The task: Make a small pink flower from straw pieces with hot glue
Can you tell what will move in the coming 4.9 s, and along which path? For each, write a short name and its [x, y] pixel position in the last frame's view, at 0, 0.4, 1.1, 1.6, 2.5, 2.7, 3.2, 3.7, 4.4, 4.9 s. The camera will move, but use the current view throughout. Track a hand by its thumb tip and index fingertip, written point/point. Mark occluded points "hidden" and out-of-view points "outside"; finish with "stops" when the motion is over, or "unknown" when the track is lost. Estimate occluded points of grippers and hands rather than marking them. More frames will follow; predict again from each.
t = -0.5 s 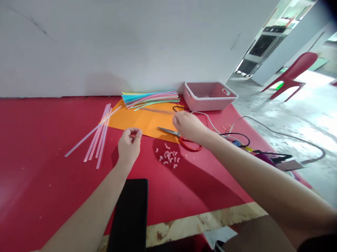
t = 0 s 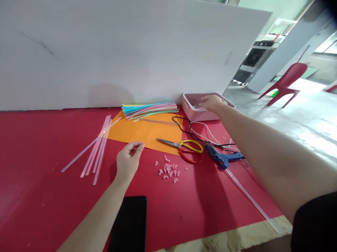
blue hot glue gun: [219, 157] [219, 157] [219, 157] [219, 157] [219, 157] [219, 157] [219, 157] [218, 157] [224, 168] [242, 167]
left hand: [143, 145]/[142, 144] [145, 146]/[145, 143] [164, 165]/[159, 169] [164, 167]/[161, 168] [160, 164]/[154, 166] [160, 164]/[154, 167] [161, 165]/[155, 168] [160, 166]/[158, 168] [159, 166]/[160, 163] [159, 165]/[161, 162]
right hand: [200, 89]/[201, 86] [193, 103]/[192, 102] [171, 167]/[169, 167] [171, 167]/[171, 167] [169, 162]/[168, 162] [167, 164]/[167, 165] [167, 163]/[170, 169] [233, 161]/[221, 153] [245, 172]/[232, 165] [197, 156]/[193, 156]

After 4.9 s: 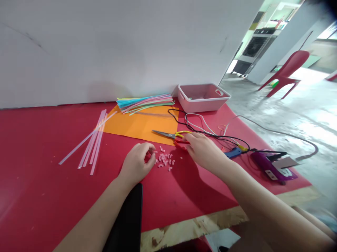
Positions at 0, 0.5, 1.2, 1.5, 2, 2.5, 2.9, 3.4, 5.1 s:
scissors with yellow and red handles: [175, 137] [168, 130] [156, 131] stops
blue hot glue gun: [231, 153] [231, 153] [216, 156] [212, 147] stops
green pipe cleaner: [151, 106] [151, 106] [151, 106] [151, 106] [151, 106] [151, 106] [151, 106] [145, 109] [205, 87]
right hand: [191, 145]/[186, 145] [169, 138]/[171, 131] [238, 155]/[222, 153] [227, 146]/[215, 144] [225, 145]/[214, 146] [212, 140]/[203, 138] [171, 122]/[170, 121] [147, 112]/[147, 108] [190, 91]/[191, 87]

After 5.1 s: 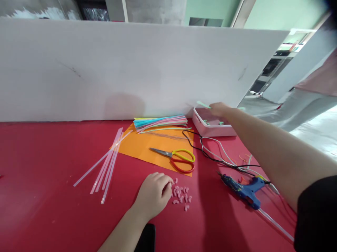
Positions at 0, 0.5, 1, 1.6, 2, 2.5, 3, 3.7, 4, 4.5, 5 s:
blue hot glue gun: [243, 193] [243, 193] [243, 193] [243, 193] [243, 193] [243, 193] [243, 193] [243, 193] [243, 193] [243, 195] [274, 231]
green pipe cleaner: [224, 112] [223, 122] [222, 109] [180, 129] [177, 115] [193, 243] outside outside outside outside outside
left hand: [168, 184]/[173, 187] [168, 183]/[172, 187] [169, 184]/[172, 188] [167, 186]/[172, 188] [168, 182]/[171, 177] [149, 178]/[151, 173] [207, 217]/[201, 220] [199, 212]/[195, 208] [200, 211]/[192, 208] [204, 213]/[198, 218] [208, 216]/[202, 223]
right hand: [207, 114]/[208, 110] [203, 127]/[203, 125] [198, 112]/[200, 107] [159, 134]/[160, 130] [157, 118]/[158, 114] [184, 220]/[176, 210] outside/[254, 246] [211, 212]/[213, 222] [227, 216]/[220, 211] [260, 199]/[243, 188] [262, 238]/[256, 228]

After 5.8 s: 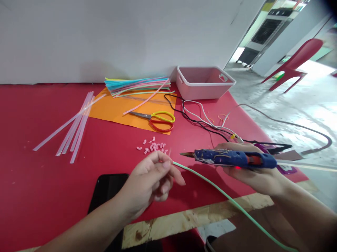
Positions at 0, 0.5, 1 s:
thin wire: hidden [111, 139] [132, 152]
left hand: [170, 159]/[164, 164] [151, 145]/[161, 140] [156, 158]/[166, 151]

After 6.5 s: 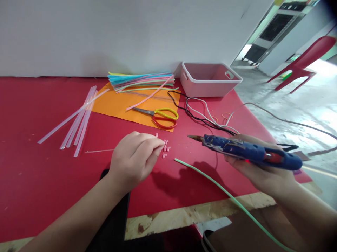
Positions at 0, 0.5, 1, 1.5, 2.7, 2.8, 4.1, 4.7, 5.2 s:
blue hot glue gun: [247, 152] [229, 169] [231, 170] [231, 170] [235, 174] stops
thin wire: [134, 148] [134, 151] [136, 150] [139, 151] [144, 150] stops
right hand: [227, 157]/[229, 158] [218, 170]/[215, 155] [220, 170]/[217, 155] [220, 170]/[217, 156] [221, 172]/[217, 158] stops

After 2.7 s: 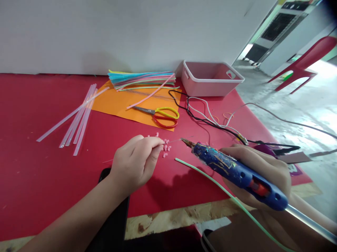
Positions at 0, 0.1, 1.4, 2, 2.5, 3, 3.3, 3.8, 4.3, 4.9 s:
blue hot glue gun: [237, 174] [236, 174] [237, 172] [233, 174] [235, 172] [234, 172] [229, 172] [230, 172] [227, 174] [235, 176]

